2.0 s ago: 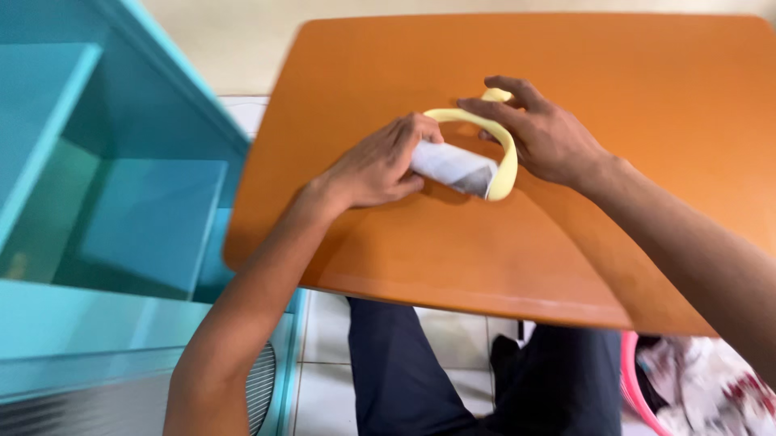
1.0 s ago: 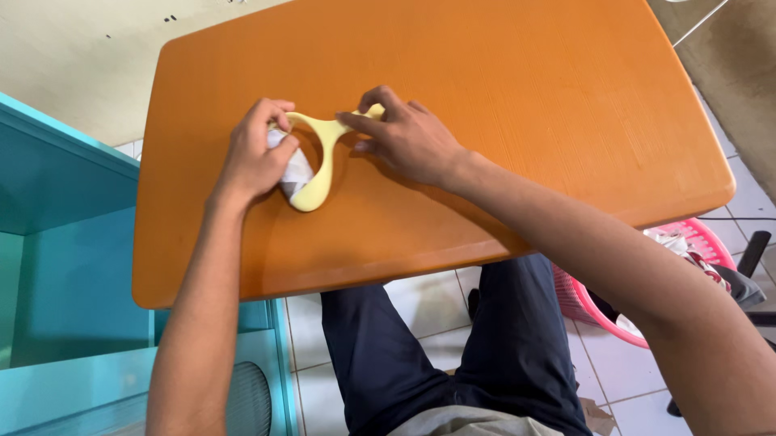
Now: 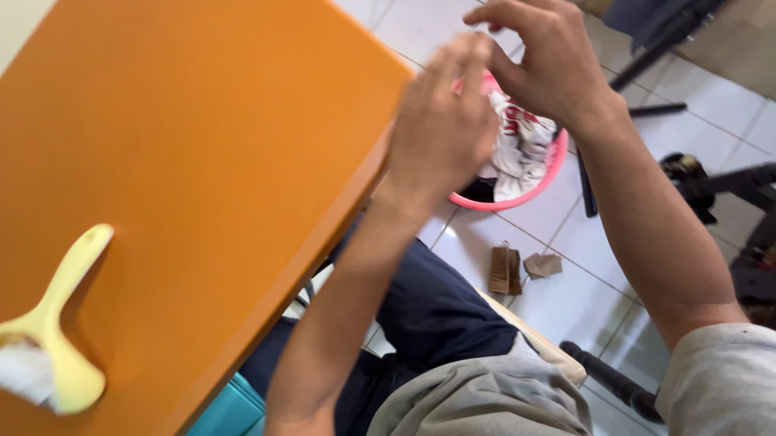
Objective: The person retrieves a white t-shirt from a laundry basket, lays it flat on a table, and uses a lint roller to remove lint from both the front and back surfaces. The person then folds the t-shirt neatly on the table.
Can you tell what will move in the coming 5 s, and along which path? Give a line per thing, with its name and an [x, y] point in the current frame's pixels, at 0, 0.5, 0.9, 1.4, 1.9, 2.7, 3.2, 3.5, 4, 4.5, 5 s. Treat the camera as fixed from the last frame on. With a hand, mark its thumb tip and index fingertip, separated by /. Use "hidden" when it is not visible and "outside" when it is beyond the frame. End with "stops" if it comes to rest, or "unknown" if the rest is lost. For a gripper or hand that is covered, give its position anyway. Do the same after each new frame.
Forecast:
yellow lint roller: [48, 337] [48, 337] [48, 337] [48, 337] [48, 337] [48, 337] [48, 337] [48, 337] [48, 337] [48, 337] outside
white printed t-shirt: [519, 148] [519, 148] [502, 93] [529, 87] [504, 106] [116, 269] [170, 280] [162, 266] [179, 252] [162, 256] [173, 256]
left hand: [484, 105]/[479, 43] [461, 149]/[458, 114] [469, 157]/[466, 122] [514, 118]/[505, 61] [463, 65]/[468, 23] outside outside [7, 264]/[7, 263] outside outside outside
right hand: [488, 44]/[479, 23] [488, 143]/[484, 132] [496, 132]/[496, 125] [559, 77]/[559, 70] [610, 133]/[538, 38] [130, 42]/[140, 35] [99, 93]/[96, 56] [243, 205]/[192, 125] [226, 83]/[191, 63] [107, 12]/[104, 19] [140, 178]/[118, 129]

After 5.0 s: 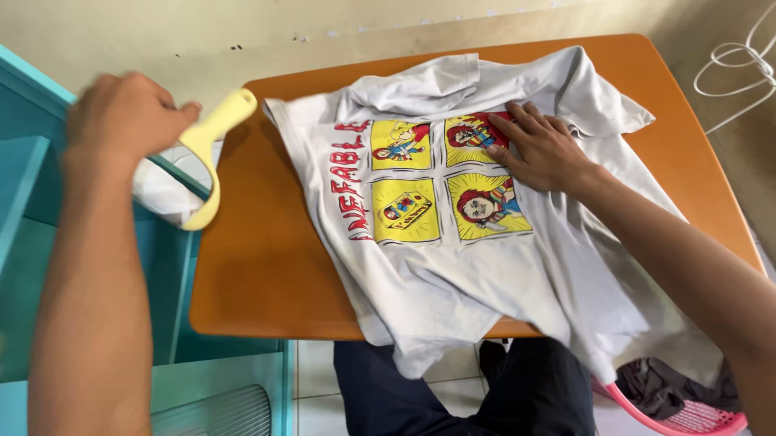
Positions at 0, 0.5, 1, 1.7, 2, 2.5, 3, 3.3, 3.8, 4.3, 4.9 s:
yellow lint roller: [192, 157] [327, 166] [422, 216] stops
white printed t-shirt: [485, 206] [485, 206] [485, 206] [498, 216] [490, 203] [490, 212] [501, 209] [489, 203] [479, 207] [490, 212] [490, 225]
left hand: [195, 109]/[171, 110] [348, 135]/[349, 135] [438, 181]/[431, 180] [331, 83]/[317, 90] [285, 60]/[260, 64] [315, 160]/[293, 171] [294, 187]/[276, 184] [282, 182]/[254, 175] [350, 336]/[332, 314] [367, 358]/[374, 340] [326, 373]/[324, 355]
right hand: [488, 149]/[492, 112] [460, 135]/[459, 102] [468, 143]/[468, 112] [592, 92]/[591, 50] [612, 70]/[618, 42] [577, 112]/[589, 92] [598, 168]/[598, 139] [598, 181]/[599, 149] [649, 251]/[662, 214] [697, 326]/[747, 283] [755, 310]/[761, 300]

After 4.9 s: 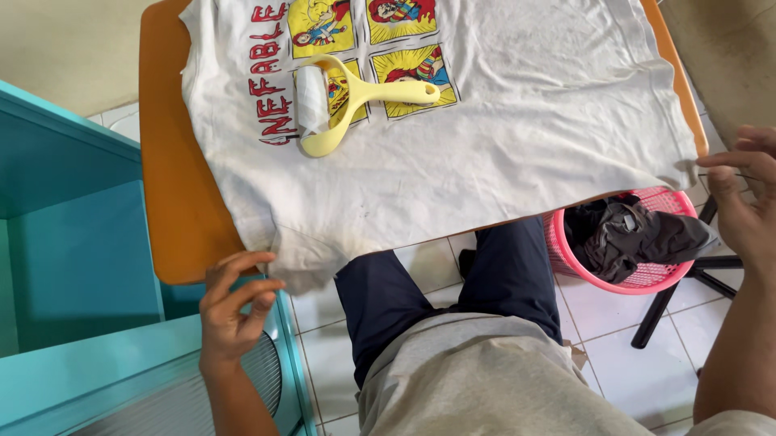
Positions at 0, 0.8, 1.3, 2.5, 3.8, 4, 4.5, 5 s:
white printed t-shirt: [436, 121] [446, 119] [458, 116] [438, 131] [418, 123] [418, 119] [418, 124] [432, 125]
left hand: [288, 292]/[284, 276] [289, 303]/[297, 279] [237, 257]/[240, 244] [151, 76]/[148, 86] outside outside [206, 44]/[195, 23] [182, 76]/[174, 81]
right hand: [696, 168]/[702, 157] [707, 190]/[685, 177] [666, 141]/[659, 127] outside outside outside outside outside

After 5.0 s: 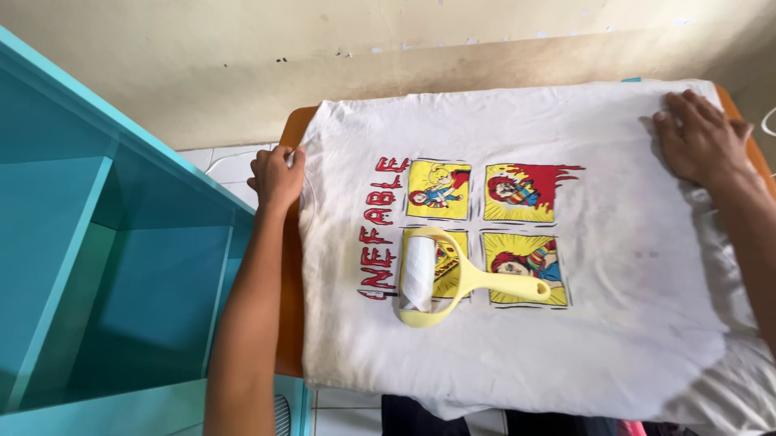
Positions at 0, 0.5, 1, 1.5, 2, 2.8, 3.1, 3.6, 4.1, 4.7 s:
yellow lint roller: [456, 276] [456, 276] [456, 276] [456, 276] [456, 276] [456, 276] [456, 276] [456, 276] [457, 297] [355, 176]
white printed t-shirt: [521, 248] [526, 243] [537, 249] [537, 249] [518, 247] [527, 249] [527, 249] [527, 249] [527, 249] [511, 244]
left hand: [301, 153]/[292, 154] [288, 153]/[274, 154] [361, 249]/[334, 209] [358, 286]/[327, 242] [353, 316]/[319, 269] [349, 145]/[320, 126] [349, 146]/[318, 123] [360, 151]/[345, 131] [331, 177]/[312, 157] [292, 177]/[282, 167]
right hand: [661, 116]/[672, 95] [654, 125]/[667, 99] [670, 194]/[684, 156] [712, 282]/[739, 242] [700, 272]/[724, 231] [666, 129]/[675, 110] [665, 115]/[677, 92] [560, 171]/[561, 155] [487, 308]/[468, 258] [381, 185]/[367, 156]

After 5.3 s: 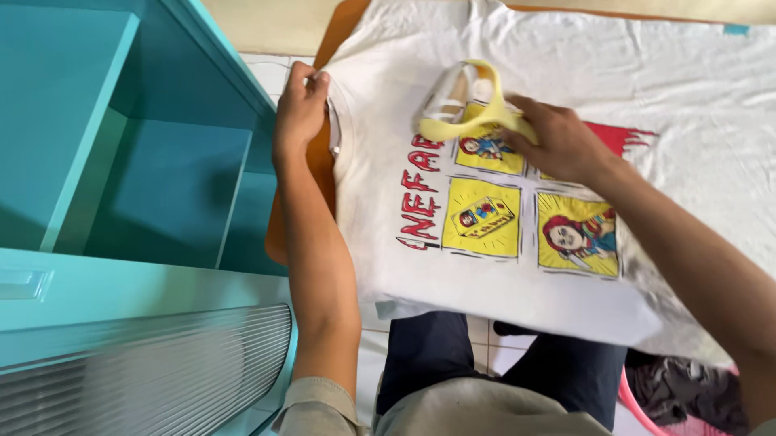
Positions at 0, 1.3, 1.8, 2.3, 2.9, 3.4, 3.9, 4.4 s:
yellow lint roller: [479, 109] hidden hidden hidden outside outside outside outside
white printed t-shirt: [552, 176] [570, 202] [564, 199] [558, 184] [550, 186] [554, 227] [534, 196] [522, 165]
left hand: [333, 80]/[316, 80] [344, 185]/[323, 151] [341, 215]/[295, 180] [316, 253]/[330, 215] [330, 246]/[336, 238] [286, 295]/[293, 280] [319, 14]/[309, 25] [396, 107]/[386, 84]

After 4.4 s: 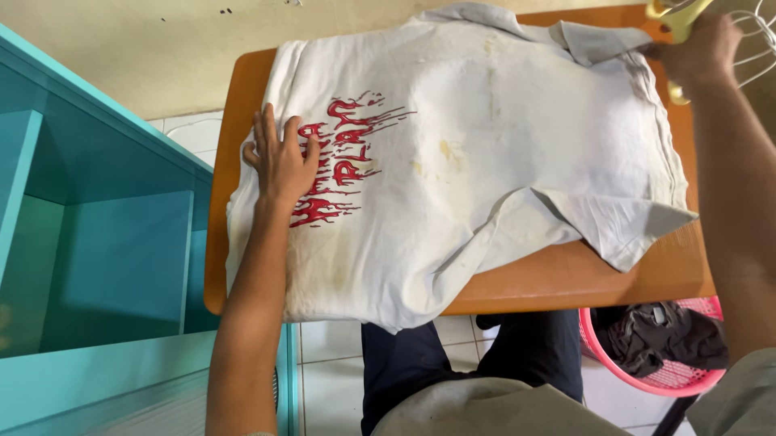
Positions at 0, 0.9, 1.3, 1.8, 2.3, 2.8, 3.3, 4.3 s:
yellow lint roller: [679, 24] outside outside [600, 43] [625, 58] [592, 154] [670, 210] [694, 100]
white printed t-shirt: [455, 163] [450, 158] [446, 170] [458, 180] [460, 182] [437, 158] [445, 159] [442, 171]
left hand: [313, 141]/[297, 122] [250, 120]/[238, 117] [217, 99]/[208, 111] [277, 64]/[262, 50] [212, 51]/[203, 49] [228, 67]/[209, 84] [331, 114]/[322, 94] [407, 220]/[404, 172]
right hand: [641, 50]/[671, 30] outside outside [585, 95]/[598, 47] [610, 110]/[622, 77] [607, 205]/[601, 192] [702, 255]/[682, 245] [664, 141]/[667, 139]

